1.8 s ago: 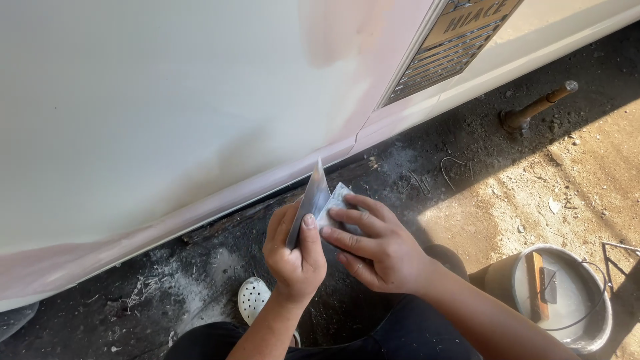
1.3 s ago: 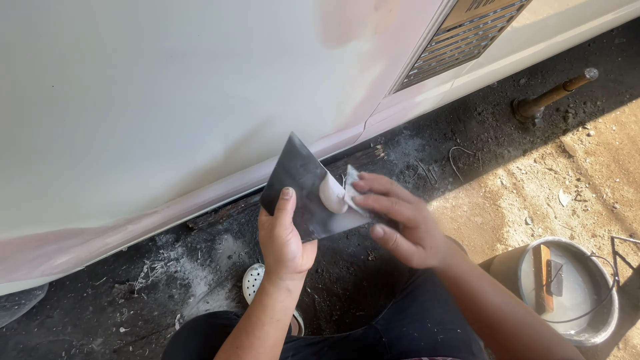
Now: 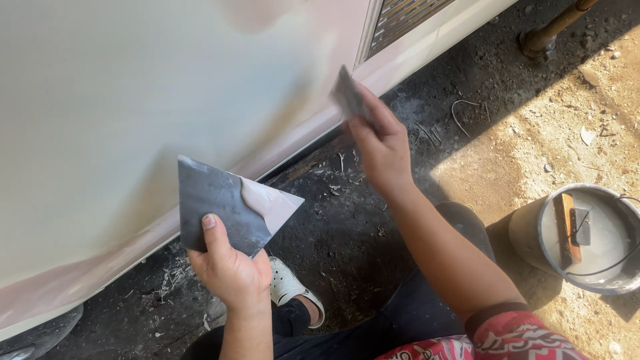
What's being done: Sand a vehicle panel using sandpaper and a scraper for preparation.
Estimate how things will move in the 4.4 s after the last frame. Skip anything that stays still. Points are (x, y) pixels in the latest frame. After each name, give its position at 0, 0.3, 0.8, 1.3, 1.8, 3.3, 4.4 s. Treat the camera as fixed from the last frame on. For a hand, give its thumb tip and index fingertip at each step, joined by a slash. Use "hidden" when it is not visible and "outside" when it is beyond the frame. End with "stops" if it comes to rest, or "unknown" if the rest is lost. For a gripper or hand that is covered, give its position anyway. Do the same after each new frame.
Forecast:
large metal scraper with pink putty: (230, 204) (232, 206) (246, 202) (239, 212) (260, 220) (296, 244) (294, 239)
small metal putty spreader: (350, 98) (338, 83) (320, 87) (359, 163) (376, 139) (307, 114) (287, 136)
left hand: (208, 219)/(201, 197) (210, 220)/(207, 201) (223, 214)/(222, 198) (217, 223)/(215, 206) (239, 223)/(239, 203) (279, 242)/(282, 232) (279, 237)/(282, 228)
right hand: (350, 120)/(351, 85) (346, 108)/(331, 73) (331, 116)/(310, 80) (373, 165)/(365, 143) (402, 131)/(383, 124) (326, 98)/(310, 104) (305, 123)/(288, 117)

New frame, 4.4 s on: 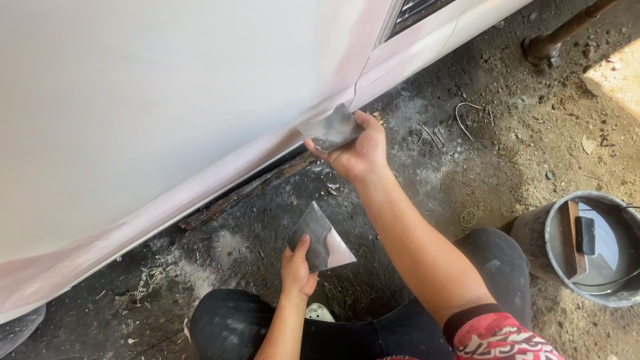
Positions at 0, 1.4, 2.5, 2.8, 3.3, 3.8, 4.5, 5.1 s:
large metal scraper with pink putty: (320, 240) (325, 237) (331, 230) (330, 230) (322, 200) (349, 205) (361, 187) (385, 204)
small metal putty spreader: (332, 127) (354, 119) (358, 92) (386, 111) (377, 205) (374, 221) (424, 198) (450, 157)
left hand: (305, 237)/(307, 228) (311, 232)/(314, 222) (317, 225)/(318, 216) (318, 225)/(320, 214) (304, 201)/(306, 186) (343, 215)/(346, 208) (352, 191)/(352, 186) (374, 196)/(376, 192)
right hand: (356, 114)/(334, 107) (392, 98)/(360, 99) (383, 70)/(360, 77) (411, 98)/(383, 95) (384, 230)/(368, 202) (376, 255)/(364, 233) (411, 230)/(413, 200) (473, 154)/(456, 141)

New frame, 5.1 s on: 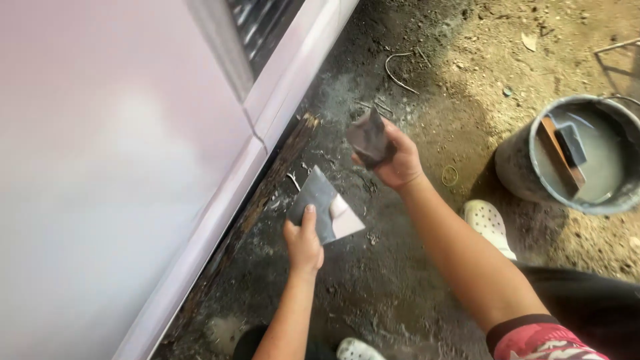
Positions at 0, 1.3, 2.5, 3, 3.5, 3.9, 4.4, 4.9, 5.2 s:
large metal scraper with pink putty: (325, 210) (324, 231) (326, 229) (323, 226) (319, 229) (314, 229) (318, 225) stops
small metal putty spreader: (369, 138) (326, 60) (323, 95) (333, 87) (317, 77) (324, 48) (315, 108) (282, 98) (276, 93)
left hand: (309, 208)/(313, 200) (308, 229)/(311, 220) (310, 227)/(314, 217) (308, 223)/(311, 214) (303, 227)/(305, 219) (299, 228)/(303, 221) (303, 224)/(305, 215) stops
right hand: (389, 127)/(370, 117) (317, 86)/(313, 62) (334, 78)/(325, 77) (344, 79)/(339, 75) (324, 63)/(321, 59) (336, 33)/(322, 27) (319, 135)/(308, 110) (284, 129)/(269, 112) (278, 123)/(260, 105)

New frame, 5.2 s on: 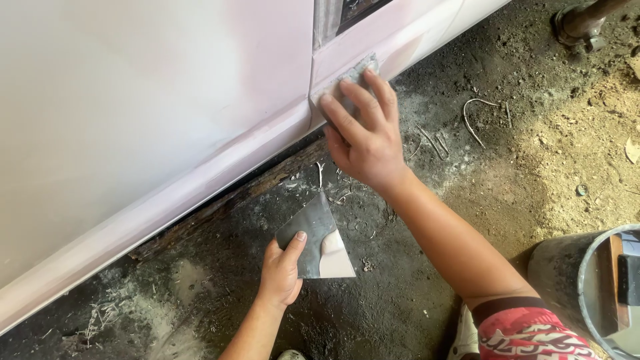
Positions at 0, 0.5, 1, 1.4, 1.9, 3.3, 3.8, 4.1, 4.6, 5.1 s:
large metal scraper with pink putty: (317, 241) (317, 240) (281, 216) (273, 213) (241, 227) (249, 219) (248, 219) (248, 215) (245, 229) (259, 229)
small metal putty spreader: (348, 92) (352, 95) (337, 229) (338, 204) (336, 112) (331, 100) (323, 106) (323, 140) (337, 174) (341, 118)
left hand: (301, 234)/(307, 226) (301, 234)/(306, 226) (265, 222)/(264, 204) (264, 226)/(271, 211) (228, 239)/(236, 226) (238, 232)/(244, 223) (237, 231)/(244, 223) (236, 227)/(242, 218) (225, 238)/(223, 217) (240, 235)/(240, 216)
right hand: (332, 124)/(325, 98) (336, 129)/(332, 102) (359, 253)/(337, 232) (344, 238)/(332, 209) (322, 139)/(322, 111) (317, 130)/(317, 100) (308, 133)/(307, 107) (316, 172)/(311, 143) (341, 198)/(323, 166) (346, 129)/(343, 100)

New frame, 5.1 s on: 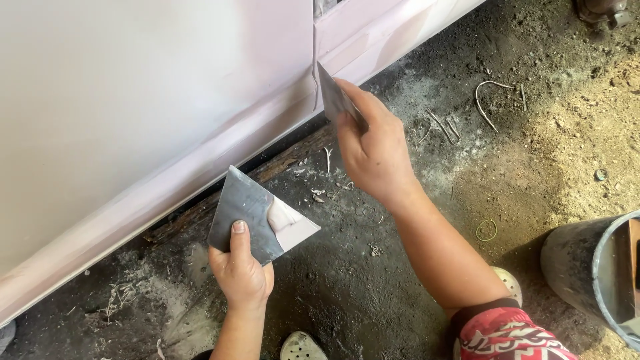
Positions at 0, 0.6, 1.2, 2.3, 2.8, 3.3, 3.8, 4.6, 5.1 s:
large metal scraper with pink putty: (258, 217) (258, 219) (287, 228) (269, 205) (266, 203) (258, 215) (260, 216) (264, 214) (266, 216)
small metal putty spreader: (338, 100) (327, 98) (346, 201) (302, 226) (338, 198) (359, 93) (362, 81) (339, 105) (318, 217)
left hand: (240, 224)/(239, 205) (242, 224)/(242, 207) (266, 222)/(277, 208) (265, 215)/(266, 202) (257, 214)/(262, 203) (246, 228)/(254, 218) (248, 229)/(253, 223) (252, 226)/(258, 218) (251, 221)/(249, 200)
right hand: (344, 111)/(339, 81) (333, 110)/(326, 79) (353, 187)/(343, 184) (319, 266)/(300, 245) (337, 230)/(325, 204) (347, 124)/(338, 104) (345, 108)/(335, 90) (326, 130)/(319, 117) (336, 249)/(313, 228)

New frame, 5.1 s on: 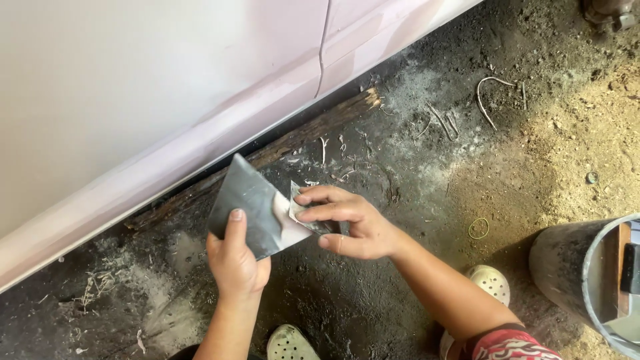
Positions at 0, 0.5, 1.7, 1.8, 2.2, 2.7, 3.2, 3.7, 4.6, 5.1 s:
large metal scraper with pink putty: (255, 208) (256, 205) (225, 198) (230, 203) (234, 207) (236, 203) (249, 211) (245, 218) (213, 205) (235, 214)
small metal putty spreader: (308, 210) (345, 97) (321, 166) (340, 126) (346, 82) (360, 125) (313, 212) (285, 231) (327, 186) (352, 89)
left hand: (239, 212)/(237, 191) (235, 208)/(235, 189) (212, 214)/(214, 199) (215, 214)/(217, 200) (218, 218)/(222, 207) (221, 213)/(222, 197) (228, 214)/(220, 195) (238, 231)/(239, 220) (204, 216)/(207, 205) (224, 223)/(227, 214)
right hand: (325, 243)/(302, 221) (335, 118)/(323, 105) (319, 186)/(308, 174) (334, 142)/(323, 130) (336, 100)/(327, 91) (358, 141)/(355, 117) (324, 234)/(300, 211) (304, 259)/(277, 244) (341, 190)/(319, 169) (366, 80)/(357, 75)

